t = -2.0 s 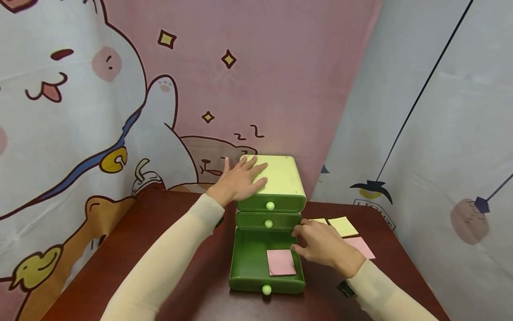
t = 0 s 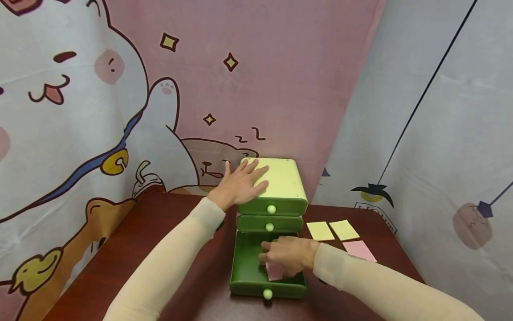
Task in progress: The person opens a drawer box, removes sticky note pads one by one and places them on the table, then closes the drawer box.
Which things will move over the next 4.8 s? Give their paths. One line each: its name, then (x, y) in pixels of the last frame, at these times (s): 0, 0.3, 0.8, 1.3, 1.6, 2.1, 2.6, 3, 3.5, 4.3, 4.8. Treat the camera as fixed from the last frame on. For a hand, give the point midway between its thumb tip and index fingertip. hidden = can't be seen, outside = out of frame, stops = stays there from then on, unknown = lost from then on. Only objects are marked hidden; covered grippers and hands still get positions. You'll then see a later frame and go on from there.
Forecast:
pink sticky note pad: (277, 270) (272, 270) (271, 270) (271, 270) (269, 270) (270, 269) (269, 269) (270, 262) (275, 259) (281, 253) (285, 251)
right hand: (280, 272) (277, 272) (274, 273) (274, 273) (272, 274) (273, 274) (272, 274) (272, 270) (277, 263) (283, 258) (286, 256)

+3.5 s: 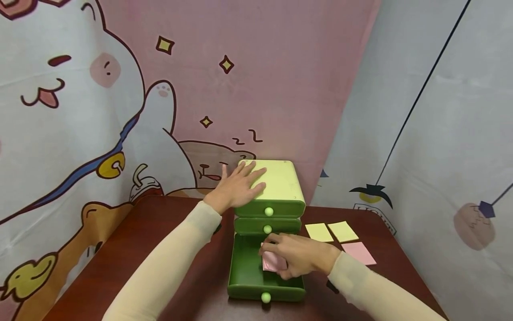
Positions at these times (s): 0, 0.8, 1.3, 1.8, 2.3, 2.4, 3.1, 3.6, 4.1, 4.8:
pink sticky note pad: (273, 261) (279, 256) (283, 253) (292, 252) (298, 249) (300, 248) (309, 248) (314, 246) (318, 245) (322, 245)
right hand: (275, 266) (281, 260) (284, 258) (294, 256) (299, 252) (302, 251) (311, 249) (316, 247) (320, 245) (325, 246)

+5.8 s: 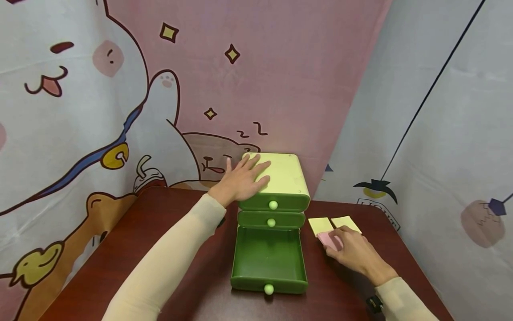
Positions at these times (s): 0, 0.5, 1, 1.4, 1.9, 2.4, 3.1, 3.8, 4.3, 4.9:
right hand: (334, 243) (334, 246) (336, 251) (336, 252) (335, 252) (333, 250) (333, 242) (323, 238) (315, 240) (300, 247)

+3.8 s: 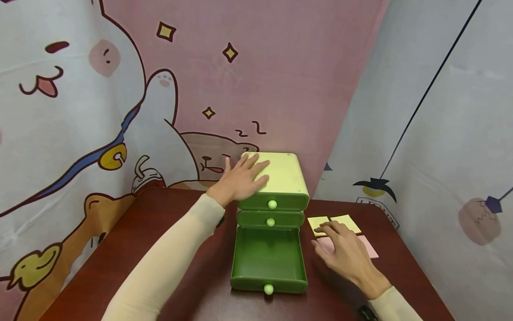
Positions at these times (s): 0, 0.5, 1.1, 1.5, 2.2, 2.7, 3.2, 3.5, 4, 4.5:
right hand: (322, 237) (314, 239) (300, 247) (286, 252) (277, 266) (273, 280) (266, 290) (265, 294) (270, 294) (270, 290)

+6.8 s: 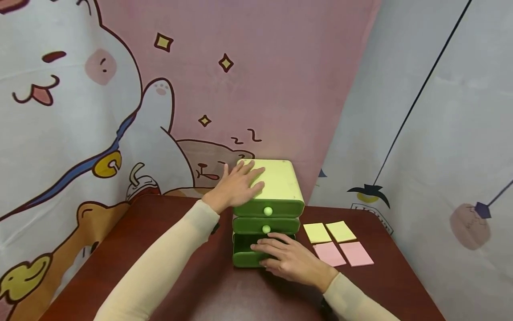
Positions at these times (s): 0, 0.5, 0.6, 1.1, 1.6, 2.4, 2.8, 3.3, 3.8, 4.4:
green drawer with round knob: (265, 252) (264, 252) (265, 252) (264, 248) (264, 245) (264, 243) (264, 241) stops
right hand: (269, 268) (270, 267) (270, 265) (270, 258) (269, 252) (268, 249) (268, 248) stops

